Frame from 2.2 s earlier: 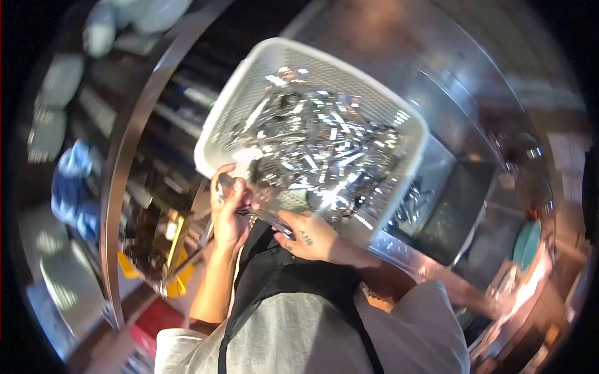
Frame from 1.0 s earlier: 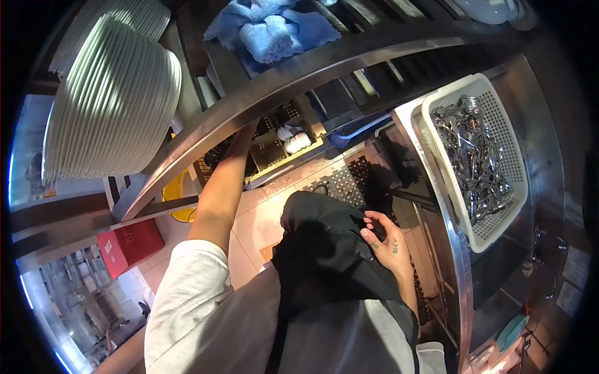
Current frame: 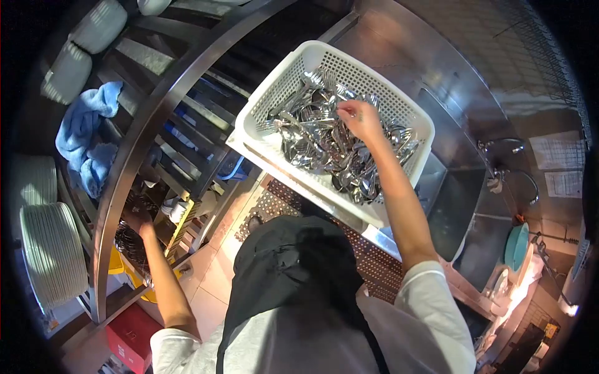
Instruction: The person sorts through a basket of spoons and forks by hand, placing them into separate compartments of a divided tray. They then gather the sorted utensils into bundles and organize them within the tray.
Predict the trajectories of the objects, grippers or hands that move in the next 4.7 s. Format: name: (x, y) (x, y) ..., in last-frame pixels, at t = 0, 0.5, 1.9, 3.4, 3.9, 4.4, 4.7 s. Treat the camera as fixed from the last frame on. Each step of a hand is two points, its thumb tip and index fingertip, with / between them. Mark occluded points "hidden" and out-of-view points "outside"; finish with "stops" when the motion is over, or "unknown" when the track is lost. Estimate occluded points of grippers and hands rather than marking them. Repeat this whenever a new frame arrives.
bundle of metal forks: hidden hidden (315, 71) (271, 75) (265, 83) (284, 82) (251, 87)
left hand: (138, 198)/(123, 195) (250, 153)/(239, 139) (323, 70)/(320, 78) (272, 39)/(277, 56) (258, 48)/(260, 69) (300, 56)/(289, 66) (256, 59)/(249, 67)
right hand: (338, 112)/(340, 106) (323, 117)/(327, 109) (322, 79)/(318, 87) (311, 109)/(305, 97) (310, 121)/(313, 116) (291, 59)/(293, 61) (288, 71)/(286, 71)

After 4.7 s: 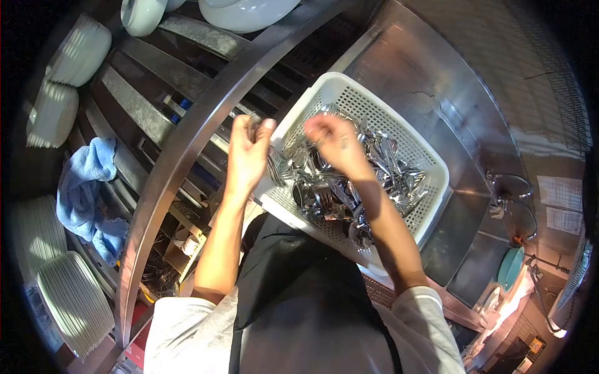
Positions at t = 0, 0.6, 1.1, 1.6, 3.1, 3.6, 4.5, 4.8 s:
bundle of metal forks: (268, 157) (241, 182) (296, 158) (282, 162) (336, 159) (348, 181) (355, 192) (378, 203)
left hand: (272, 120)/(264, 127) (207, 147)/(222, 159) (305, 125)/(298, 134) (283, 116)/(284, 136) (342, 129)/(340, 131) (356, 143)/(348, 160) (376, 153)/(376, 166) (404, 206)/(400, 203)
right hand: (307, 130)/(305, 128) (289, 174)/(289, 171) (306, 124)/(303, 118) (318, 112)/(324, 110) (360, 132)/(363, 118) (343, 196)/(345, 191) (406, 220)/(406, 221) (413, 214)/(410, 208)

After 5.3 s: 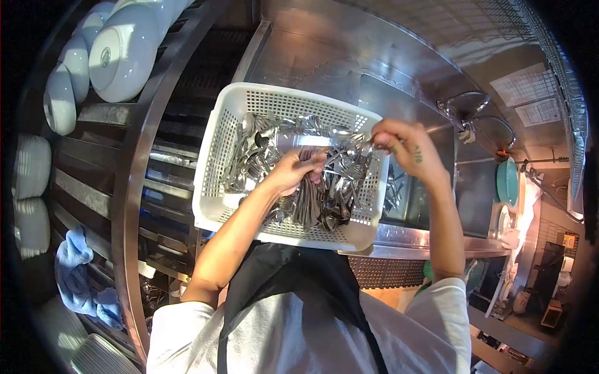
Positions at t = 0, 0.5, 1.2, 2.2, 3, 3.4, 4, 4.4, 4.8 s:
bundle of metal forks: (307, 190) (305, 191) (291, 195) (281, 176) (256, 190) (244, 192) (306, 182) (270, 182) (255, 189)
left hand: (326, 155)/(327, 158) (319, 152)/(328, 155) (294, 145)/(303, 151) (293, 148)/(296, 147) (256, 152)/(263, 161) (241, 156)/(247, 165) (310, 150)/(313, 145) (258, 140)/(260, 142) (240, 149)/(241, 150)
right hand: (377, 144)/(375, 141) (321, 142)/(330, 129) (301, 160)/(302, 146) (368, 173)/(365, 163) (362, 143)/(364, 137) (361, 149)/(359, 142) (318, 146)/(316, 135) (353, 163)/(353, 163) (351, 169)/(349, 159)

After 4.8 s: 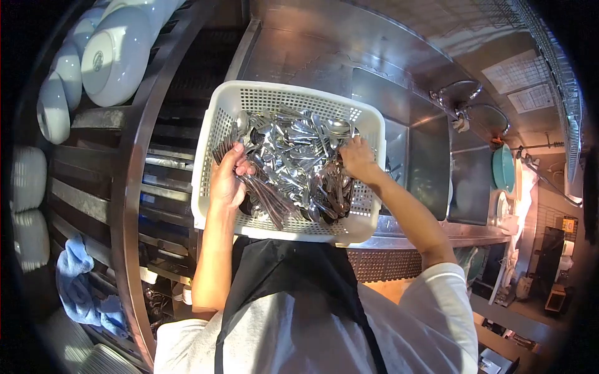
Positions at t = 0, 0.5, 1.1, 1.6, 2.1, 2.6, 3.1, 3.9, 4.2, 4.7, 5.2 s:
bundle of metal forks: (255, 185) (248, 189) (239, 193) (248, 187) (245, 187) (272, 197) (262, 193) (244, 193) (245, 193) (256, 195) (217, 206)
left hand: (237, 145)/(238, 147) (227, 147)/(227, 151) (215, 156)/(215, 159) (231, 144)/(232, 148) (232, 138)/(239, 141) (276, 152)/(282, 148) (262, 153)/(263, 158) (227, 148)/(230, 149) (222, 151)/(228, 158) (232, 150)/(253, 149) (197, 171)/(202, 165)
right hand: (348, 162)/(346, 152) (335, 154)/(336, 152) (337, 159)/(339, 153) (356, 153)/(348, 148) (331, 134)/(328, 134) (288, 190)/(270, 187) (264, 188)/(274, 180) (298, 166)/(292, 150) (292, 169)/(290, 161) (239, 138)/(238, 130) (279, 163)/(283, 162)

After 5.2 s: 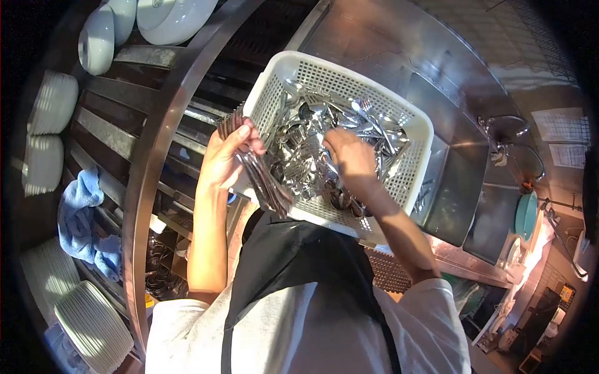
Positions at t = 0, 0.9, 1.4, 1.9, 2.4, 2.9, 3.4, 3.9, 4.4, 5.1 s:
bundle of metal forks: (255, 168) (246, 157) (252, 153) (321, 159) (281, 160) (288, 161) (290, 159) (281, 157) (275, 160) (302, 169)
left hand: (243, 127)/(249, 124) (238, 121)/(241, 114) (246, 115)/(251, 110) (337, 128)/(339, 116) (275, 126)/(274, 119) (286, 125)/(286, 120) (296, 120)/(297, 118) (268, 118)/(269, 117) (257, 122)/(260, 118) (316, 138)/(316, 134)
right hand: (328, 142)/(331, 143) (321, 199)/(336, 205) (370, 211)/(372, 208) (338, 122)/(338, 107) (370, 117)/(375, 113) (370, 111)/(377, 112) (300, 143)/(303, 138) (372, 153)/(379, 152) (386, 162)/(385, 164) (316, 144)/(313, 123)

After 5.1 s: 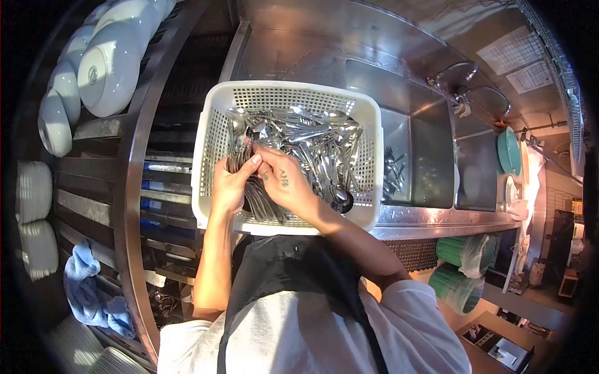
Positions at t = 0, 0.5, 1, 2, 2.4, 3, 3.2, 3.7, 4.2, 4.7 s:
bundle of metal forks: (255, 189) (231, 179) (233, 183) (251, 185) (248, 189) (249, 185) (247, 178) (242, 174) (286, 149) (229, 273)
left hand: (257, 156)/(258, 153) (218, 145)/(219, 146) (217, 153)/(216, 151) (246, 153)/(245, 144) (227, 157)/(233, 147) (249, 149)/(246, 141) (232, 149)/(229, 141) (224, 142)/(225, 133) (299, 154)/(288, 139) (249, 275)/(231, 258)
right hand: (259, 162)/(251, 144) (317, 139)/(323, 149) (318, 150)/(320, 154) (323, 154)/(319, 144) (343, 148)/(341, 148) (260, 165)/(255, 158) (305, 141)/(309, 138) (354, 127)/(348, 123) (300, 130)/(298, 127) (267, 296)/(239, 265)

